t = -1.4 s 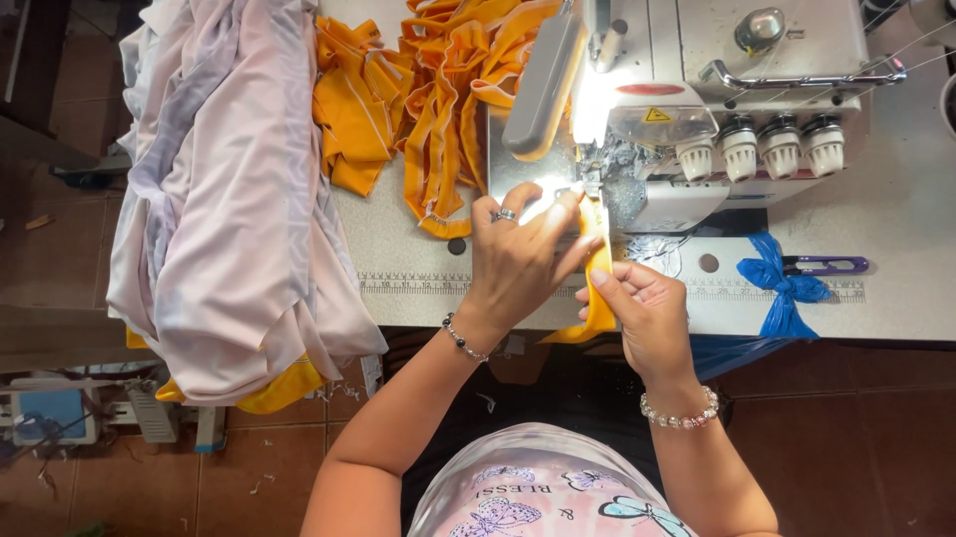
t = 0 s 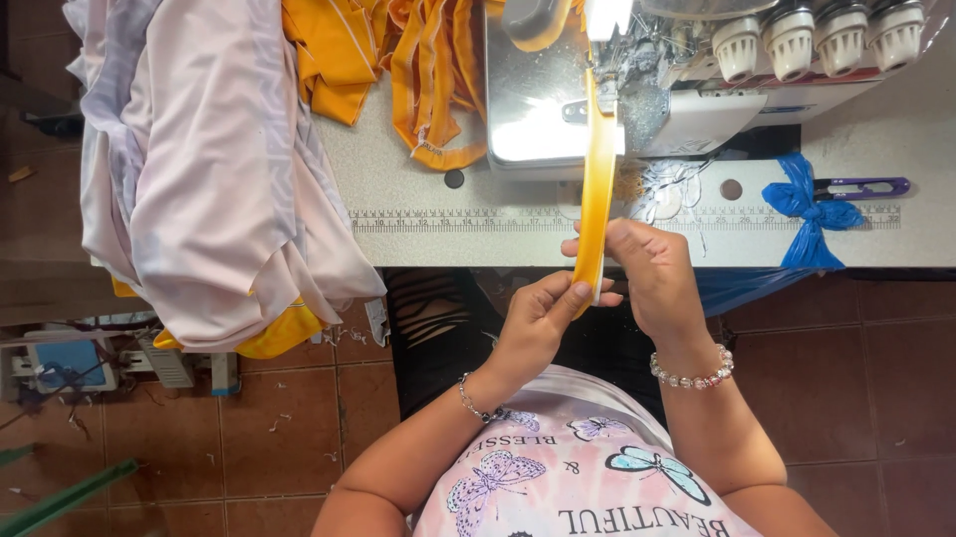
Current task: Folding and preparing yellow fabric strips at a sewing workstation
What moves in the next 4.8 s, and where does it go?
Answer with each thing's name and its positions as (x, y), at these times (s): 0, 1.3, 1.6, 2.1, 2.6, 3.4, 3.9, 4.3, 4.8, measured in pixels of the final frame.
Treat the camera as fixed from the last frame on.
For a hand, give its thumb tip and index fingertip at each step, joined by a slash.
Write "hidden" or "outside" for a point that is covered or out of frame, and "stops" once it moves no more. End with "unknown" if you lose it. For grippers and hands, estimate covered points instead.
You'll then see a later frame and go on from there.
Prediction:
yellow fabric strip: (595, 216) (595, 199) (592, 201) (595, 195) (597, 189) (596, 183) (595, 184) (597, 190) (598, 178)
left hand: (591, 283)/(612, 289) (602, 280)/(617, 283) (598, 272)/(607, 275) (605, 281)/(618, 282) (597, 278)/(595, 274) (603, 279)/(610, 272) (604, 281)/(607, 283) stops
right hand: (612, 223)/(575, 232) (573, 229)/(577, 228) (613, 201)/(584, 221) (579, 237)/(582, 245) (579, 227)/(583, 228) (575, 230)/(580, 231) (607, 214)/(592, 234) (582, 229)/(585, 231) (614, 205)/(586, 227)

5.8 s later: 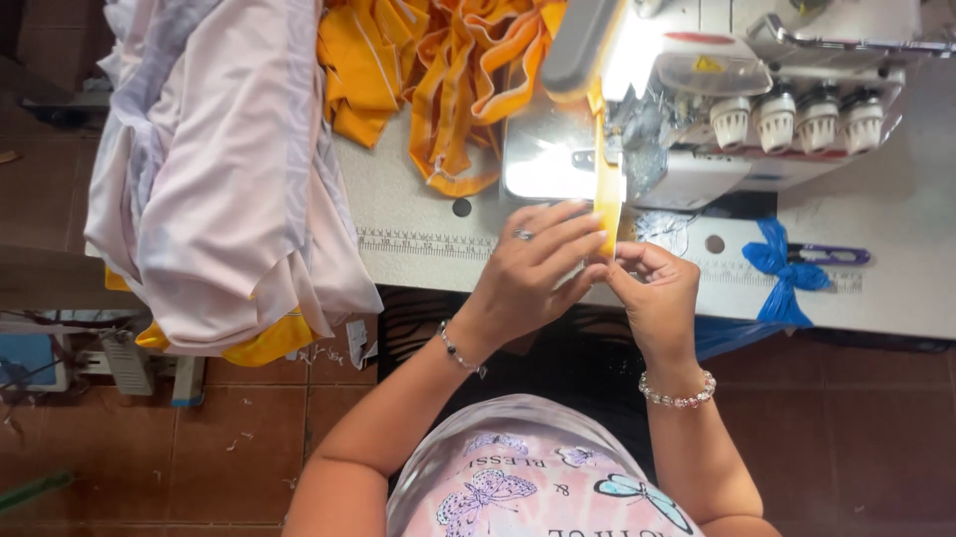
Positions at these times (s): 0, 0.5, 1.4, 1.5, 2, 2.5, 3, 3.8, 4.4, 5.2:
yellow fabric strip: (605, 164) (546, 22) stops
yellow fabric strip: hidden hidden (360, 39) (360, 39) (480, 283) (485, 356) (433, 313) (564, 307) (573, 300) (592, 261)
left hand: (607, 265)/(612, 234) (578, 135)/(583, 121) (357, 50)/(343, 57) (348, 51)/(348, 45) (523, 363)/(536, 351) (471, 304)/(467, 314) (397, 309)/(392, 306) (558, 310)/(551, 291) (566, 302)/(558, 286) (606, 212)/(596, 178)
right hand: (588, 258)/(599, 245) (608, 227)/(613, 219) (598, 278)/(598, 267) (597, 284)/(596, 271) (545, 273)/(499, 274) (523, 337)/(519, 320) (467, 329)/(473, 319) (549, 324)/(563, 321) (565, 316)/(575, 308) (583, 269)/(584, 270)

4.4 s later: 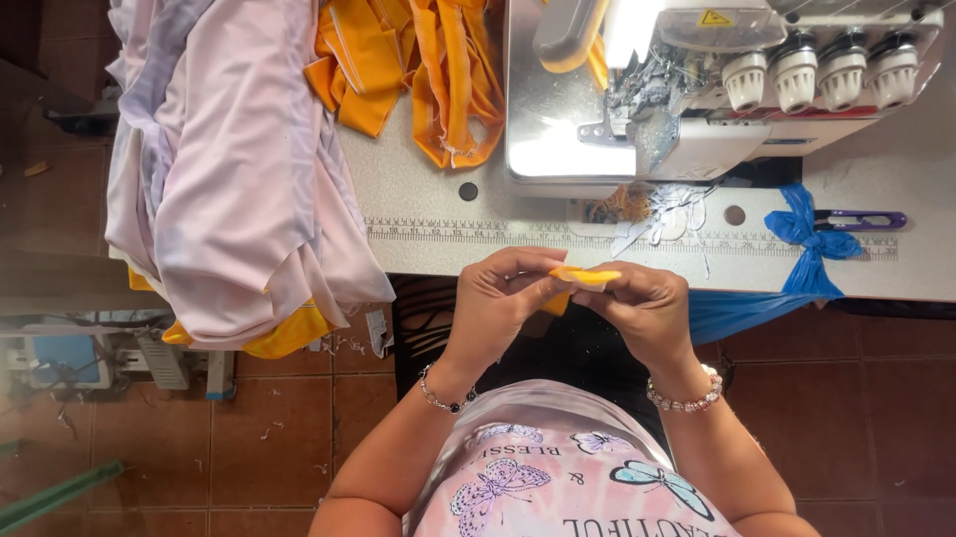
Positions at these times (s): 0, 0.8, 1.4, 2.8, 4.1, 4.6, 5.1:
yellow fabric strip: (580, 279) (597, 238) (606, 217) (604, 226) (611, 219) (611, 212) (611, 209)
left hand: (571, 281)/(563, 265) (608, 186)/(597, 150) (626, 147)/(632, 99) (599, 289)/(600, 292) (615, 291)/(616, 289) (610, 293)/(605, 288) (618, 297)/(618, 293)
right hand: (572, 295)/(582, 287) (589, 247)/(591, 248) (602, 237)/(608, 239) (634, 208)/(615, 220) (587, 245)/(591, 246) (591, 233)/(597, 233) (591, 249)/(594, 251)

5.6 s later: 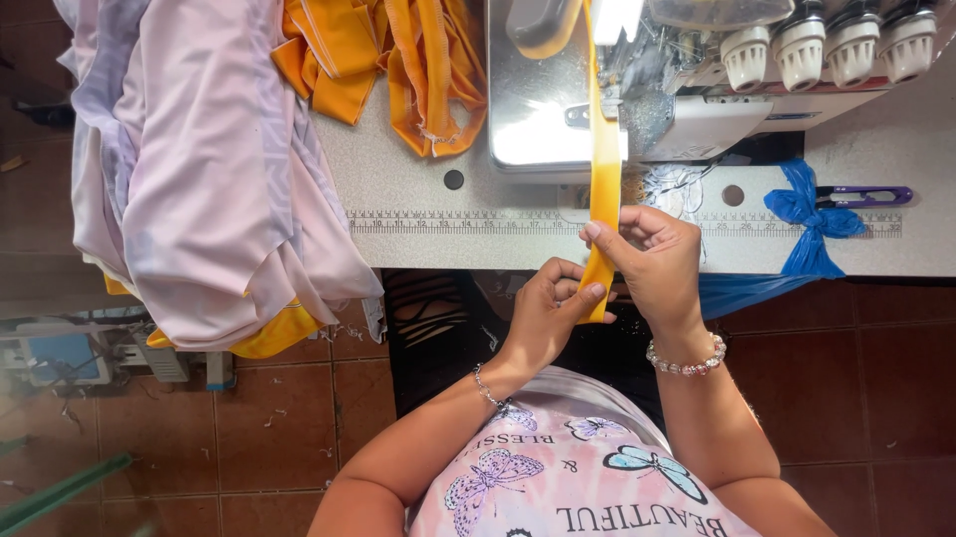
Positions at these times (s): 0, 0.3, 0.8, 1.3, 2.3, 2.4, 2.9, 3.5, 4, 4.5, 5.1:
yellow fabric strip: (605, 194) (603, 200) (604, 192) (602, 195) (604, 195) (604, 194) (604, 189) (606, 177) (604, 174) (604, 143) (580, 62)
left hand: (602, 287)/(595, 276) (602, 285)/(607, 282) (609, 292)/(608, 279) (601, 283)/(595, 280) (606, 289)/(599, 274) (604, 289)/(598, 278) (605, 289)/(605, 282) (604, 285)/(601, 281) (607, 286)/(613, 286) (606, 244)/(603, 238) (616, 218)/(625, 176)
right hand: (586, 223)/(593, 219) (637, 202)/(597, 224) (585, 233)/(590, 241) (602, 216)/(599, 220) (584, 221)/(590, 219) (582, 220)/(588, 220) (584, 239)/(584, 235) (586, 225)/(592, 222) (587, 260)/(594, 253) (598, 210)/(609, 198) (614, 199)/(624, 181)

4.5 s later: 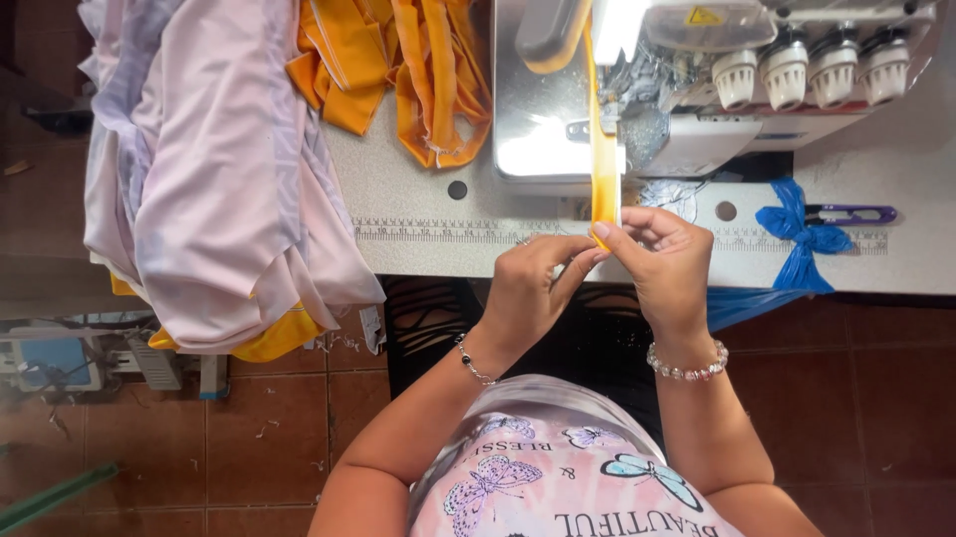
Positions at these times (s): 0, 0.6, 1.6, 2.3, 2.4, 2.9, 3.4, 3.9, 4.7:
yellow fabric strip: (603, 157) (582, 82) stops
yellow fabric strip: hidden hidden (504, 245) (593, 326) (597, 322) (582, 315) (561, 279) (587, 263) (613, 224)
left hand: (604, 253)/(601, 247) (614, 227)/(622, 188) (454, 201)/(495, 192) (605, 351)/(595, 304) (596, 334)/(591, 309) (571, 331)/(561, 312) (580, 268)/(563, 262) (583, 197)/(582, 192) (619, 132)/(617, 111)
right hand: (596, 222)/(607, 210) (612, 212)/(621, 195) (541, 285)/(537, 245) (597, 294)/(613, 316) (589, 294)/(611, 321) (577, 281)/(607, 312) (546, 299)/(553, 279) (595, 254)/(579, 285) (610, 230)/(589, 230)

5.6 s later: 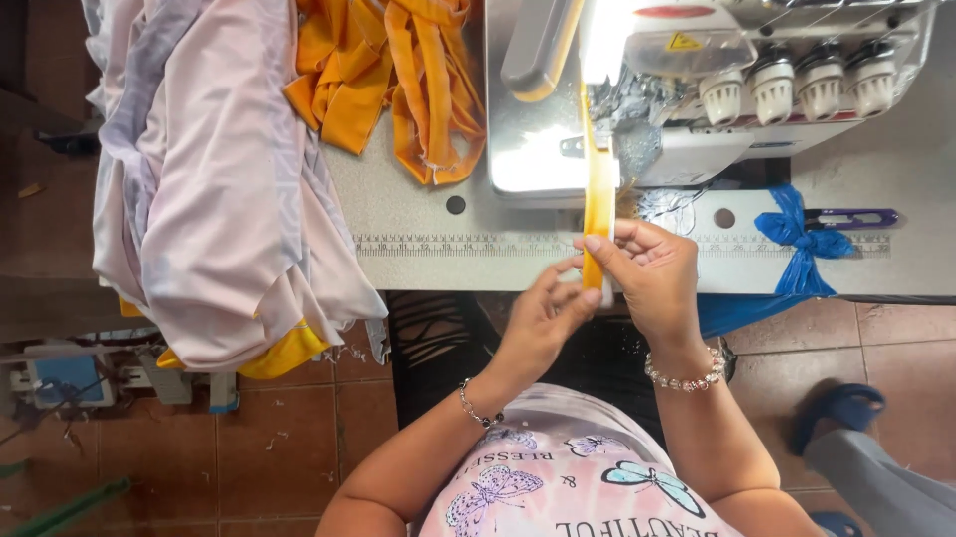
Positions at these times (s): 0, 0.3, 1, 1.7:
yellow fabric strip: (596, 224) (593, 253) (594, 237) (596, 224)
left hand: (596, 298)/(586, 259) (597, 327)/(612, 328) (594, 309)/(613, 327) (595, 299)/(607, 306)
right hand: (584, 238)/(587, 227) (617, 236)/(579, 251) (573, 262)/(575, 249) (573, 243)/(576, 240)

